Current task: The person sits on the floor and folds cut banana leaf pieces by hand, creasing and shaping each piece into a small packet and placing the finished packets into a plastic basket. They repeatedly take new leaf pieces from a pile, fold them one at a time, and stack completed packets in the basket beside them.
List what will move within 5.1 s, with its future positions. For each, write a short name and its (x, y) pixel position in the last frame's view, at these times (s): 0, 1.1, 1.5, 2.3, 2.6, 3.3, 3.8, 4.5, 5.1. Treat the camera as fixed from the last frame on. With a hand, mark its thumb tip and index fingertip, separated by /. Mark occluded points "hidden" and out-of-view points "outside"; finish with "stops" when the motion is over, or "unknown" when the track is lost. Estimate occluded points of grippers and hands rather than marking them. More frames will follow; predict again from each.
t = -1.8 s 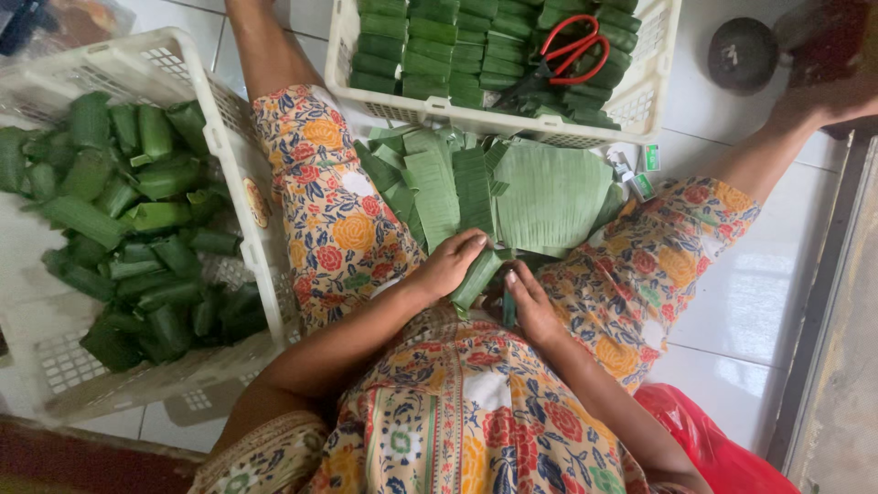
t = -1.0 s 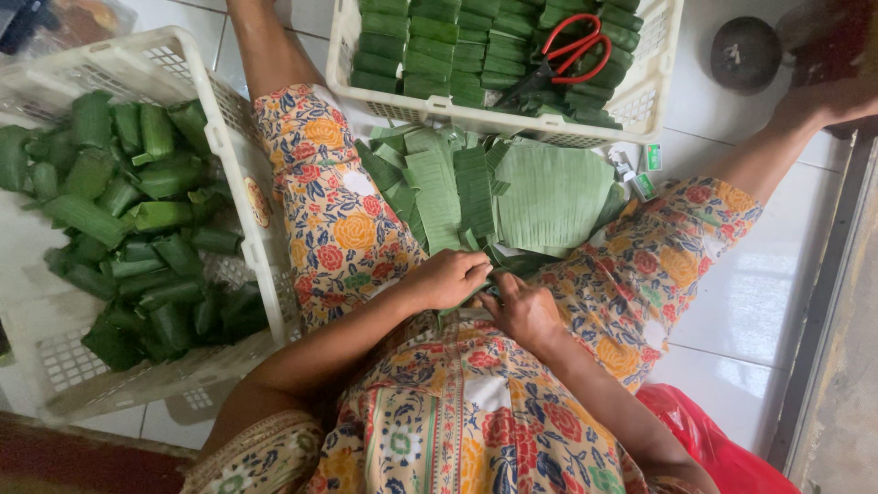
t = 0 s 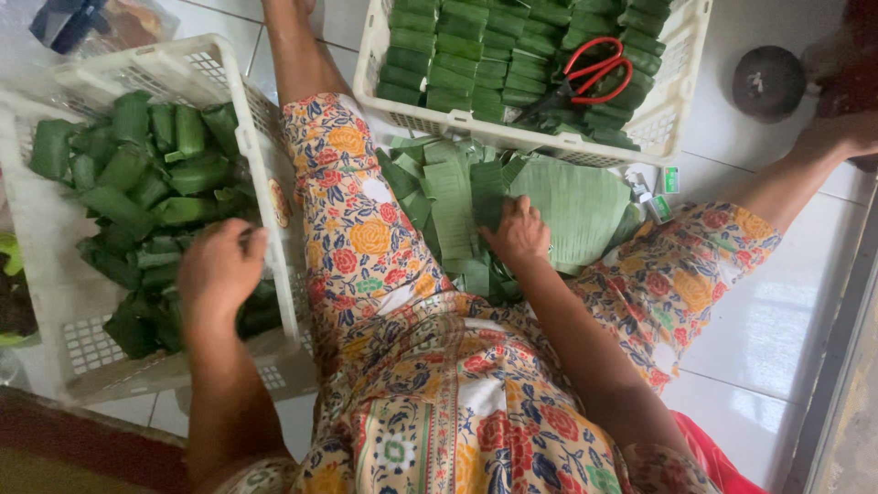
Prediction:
folded banana leaf packet: (244, 243) (229, 309) stops
small teal stapler: hidden (537, 223) (536, 223) (536, 222) (554, 182) (607, 65) hidden hidden (540, 248)
banana leaf strip: (449, 200) (449, 200) (450, 193) (465, 201) (487, 210) (484, 210) (490, 222) (491, 210) (504, 218)
small banana leaf roll: hidden hidden outside outside outside outside outside (509, 217) (511, 227)
left hand: (264, 232)/(247, 229) (458, 211)/(422, 167) (463, 199)/(436, 168) (450, 165)/(443, 164) (474, 175)/(482, 191) (481, 202)/(488, 193) (494, 222)/(494, 213) (492, 197)/(509, 205) (495, 205)/(510, 207)
right hand: (483, 232)/(510, 207) (517, 218)/(522, 207) (516, 219)/(523, 205) (520, 214)/(531, 191) (480, 242)/(480, 211) (593, 54)/(597, 42) outside (512, 231)/(517, 208) (525, 245)/(532, 232)

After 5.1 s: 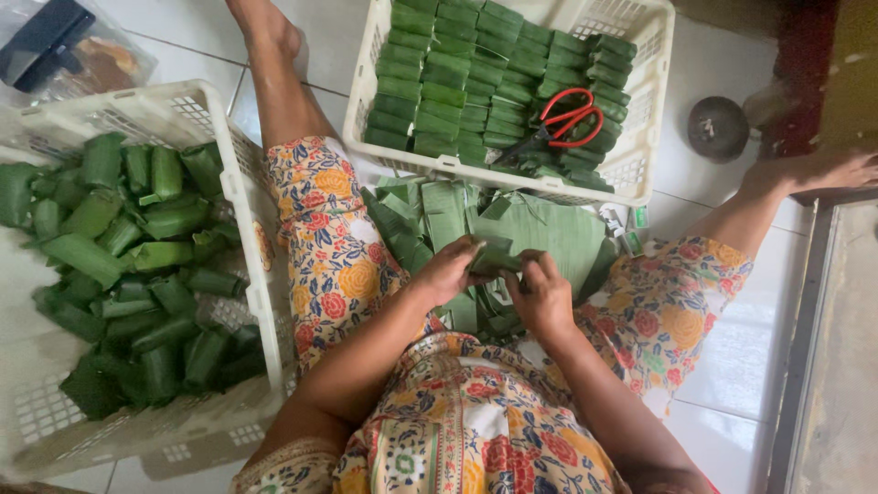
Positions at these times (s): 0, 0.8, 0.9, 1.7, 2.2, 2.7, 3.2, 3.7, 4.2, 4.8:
small teal stapler: (524, 281) (518, 290) (519, 292) (546, 289) (539, 294) (527, 301) (522, 286) (500, 305) (514, 302) (519, 318)
banana leaf strip: (494, 258) (493, 271) (489, 270) (542, 248) (531, 252) (512, 259) hidden hidden hidden hidden
small banana leaf roll: (494, 261) (493, 273) (489, 273) (542, 248) (531, 252) (512, 259) hidden hidden hidden hidden
large banana leaf wrapper: (551, 239) (551, 239) (551, 239) (551, 239) (552, 241) (528, 245) (504, 285) (500, 283) (494, 296) (495, 314)
left hand: (478, 240)/(492, 241) (482, 262)/(492, 261) (491, 272)/(493, 265) (476, 224)/(473, 199) (503, 231)/(499, 231) (474, 224)/(486, 225) (498, 291)/(498, 269) (490, 283)/(487, 259) (479, 283)/(477, 267) (489, 300)/(492, 263)
right hand: (509, 279)/(515, 267) (499, 281)/(506, 268) (497, 287)/(505, 276) (543, 244)/(553, 231) (535, 248)/(543, 237) (517, 264)/(526, 246) (500, 284)/(498, 276) (480, 305)/(489, 276) (495, 301)/(496, 288) (501, 272)/(503, 256)

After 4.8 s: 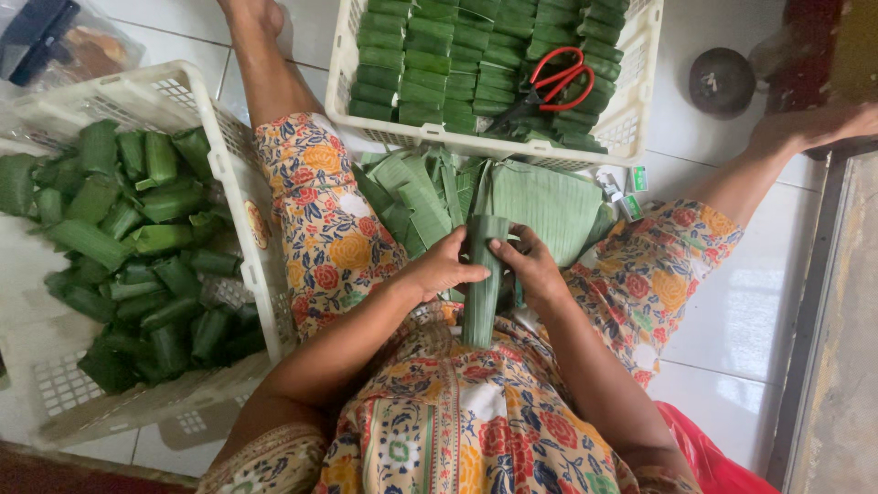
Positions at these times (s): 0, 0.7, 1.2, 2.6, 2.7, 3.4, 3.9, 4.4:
small teal stapler: (517, 288) hidden hidden (494, 297) (491, 296) (535, 270) (527, 300) (523, 283)
large banana leaf wrapper: (481, 280) (477, 299) (479, 302) (450, 316) (450, 318) (468, 285) (486, 287) (476, 312)
left hand: (486, 272)/(489, 235) (477, 259)/(483, 253) (487, 269)/(476, 253) (481, 276)/(475, 275) (483, 281)/(476, 280) (459, 241)/(480, 241) (495, 288)/(489, 249) (477, 287)/(485, 278)
right hand: (496, 243)/(500, 228) (498, 265)/(495, 254) (499, 266)/(496, 260) (478, 309)/(496, 278) (478, 308)/(497, 287) (510, 273)/(519, 246) (507, 295)/(509, 288) (503, 281)/(503, 276)

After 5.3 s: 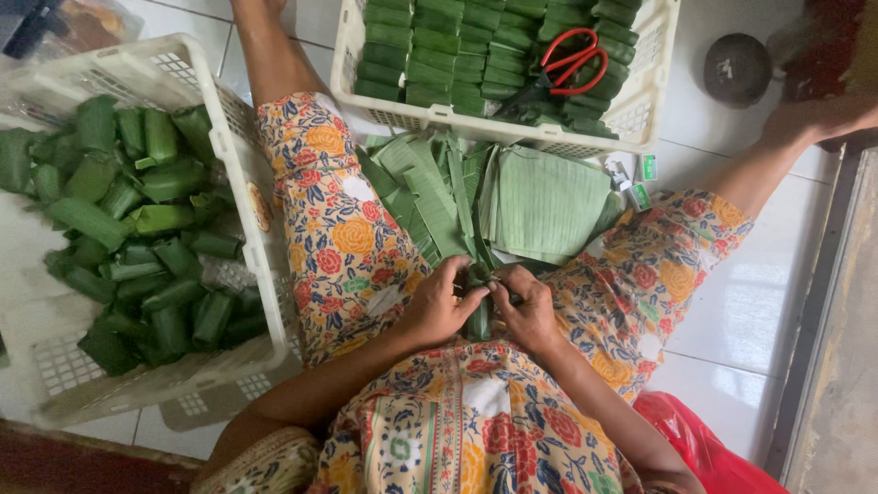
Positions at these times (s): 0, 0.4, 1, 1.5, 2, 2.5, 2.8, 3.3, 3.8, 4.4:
small teal stapler: (514, 296) (520, 286) (502, 307) (501, 286) (493, 283) (524, 253) (523, 256) (514, 261) (521, 260) (527, 202)
large banana leaf wrapper: (477, 302) (479, 302) (473, 274) (469, 288) (461, 292) (426, 251) (183, 212) (125, 185) stops
left hand: (482, 293)/(467, 266) (488, 279)/(478, 277) (475, 239)/(486, 246) (480, 260)/(481, 260) (477, 267)/(478, 273) (417, 218)/(438, 223) (156, 243)/(211, 181) (436, 190)/(446, 186) (437, 190)/(435, 190) (466, 184)/(470, 192)
right hand: (494, 286)/(493, 278) (498, 277)/(499, 270) (506, 272)/(497, 261) (482, 295)/(505, 269) (480, 289)/(496, 270) (515, 251)/(515, 234) (506, 257)/(515, 242) (496, 262)/(503, 255) (505, 258)/(507, 253) (503, 186)/(502, 197)

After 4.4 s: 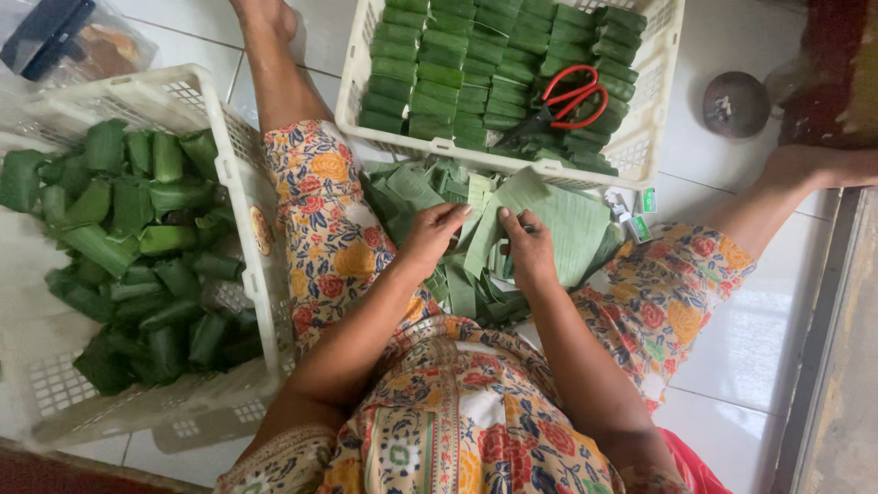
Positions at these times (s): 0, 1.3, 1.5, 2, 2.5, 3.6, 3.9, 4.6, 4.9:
small teal stapler: (527, 229) (528, 249) (603, 186) hidden hidden (514, 276) (526, 245) (530, 257) (521, 265)
banana leaf strip: (488, 226) (473, 261) (471, 262) (473, 267) (477, 254) (481, 251) (498, 226) (497, 238) (486, 242)
left hand: (467, 210)/(470, 218) (474, 240)/(483, 232) (469, 239)/(481, 232) (471, 250)/(485, 241) (473, 235)/(485, 226) (481, 221)/(487, 217) (488, 221)/(505, 228) (483, 228)/(494, 229) (491, 247)/(492, 236)
right hand: (503, 213)/(502, 223) (513, 241)/(513, 231) (592, 175)/(590, 166) (595, 184)/(597, 181) (592, 185)/(597, 172) (504, 278)/(494, 261) (507, 234)/(519, 229) (507, 246)/(514, 237) (495, 266)/(507, 241)

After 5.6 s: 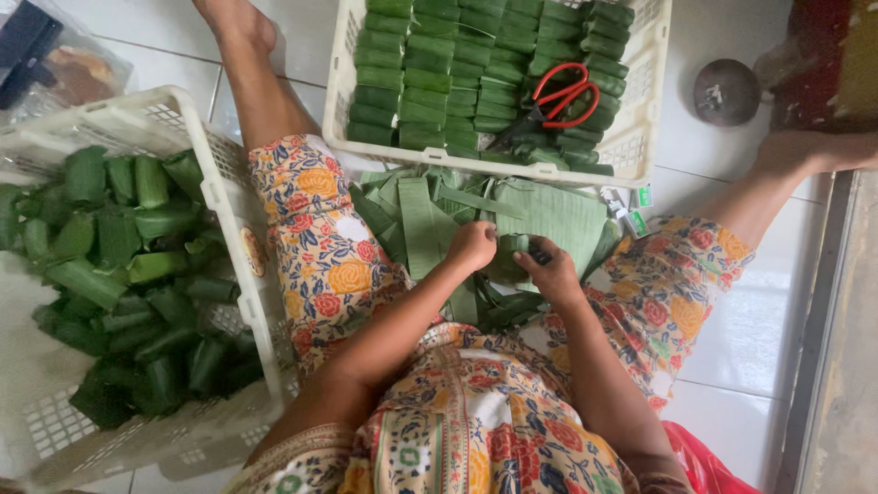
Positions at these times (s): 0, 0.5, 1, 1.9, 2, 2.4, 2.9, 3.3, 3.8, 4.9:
small teal stapler: (539, 254) (547, 252) (549, 278) (530, 267) (515, 272) (513, 278) (521, 298) (513, 307) (527, 293) (510, 331)
banana leaf strip: (512, 257) (524, 249) (529, 241) hidden hidden hidden hidden hidden hidden hidden
small banana leaf roll: (512, 257) (524, 249) (529, 241) hidden hidden hidden hidden hidden hidden hidden
large banana leaf wrapper: (549, 224) (540, 226) (518, 231) (480, 277) (480, 284) (497, 295) (492, 327) (481, 334) (484, 339) (467, 328)
left hand: (500, 225)/(498, 220) (486, 204)/(481, 200) (480, 203)/(491, 205) (477, 259)/(479, 241) (481, 262)/(483, 241) (489, 261)/(488, 229) (495, 269)/(492, 251) (477, 269)/(479, 265) (488, 282)/(480, 258) (475, 262)/(486, 273)
right hand: (518, 255)/(525, 242) (526, 249)/(537, 238) (540, 243)/(537, 232) (515, 260)/(512, 246) (497, 273)/(495, 249) (493, 277)/(508, 245) (500, 266)/(503, 249) (497, 265)/(499, 268) (504, 282)/(506, 277) (509, 295)/(502, 285)

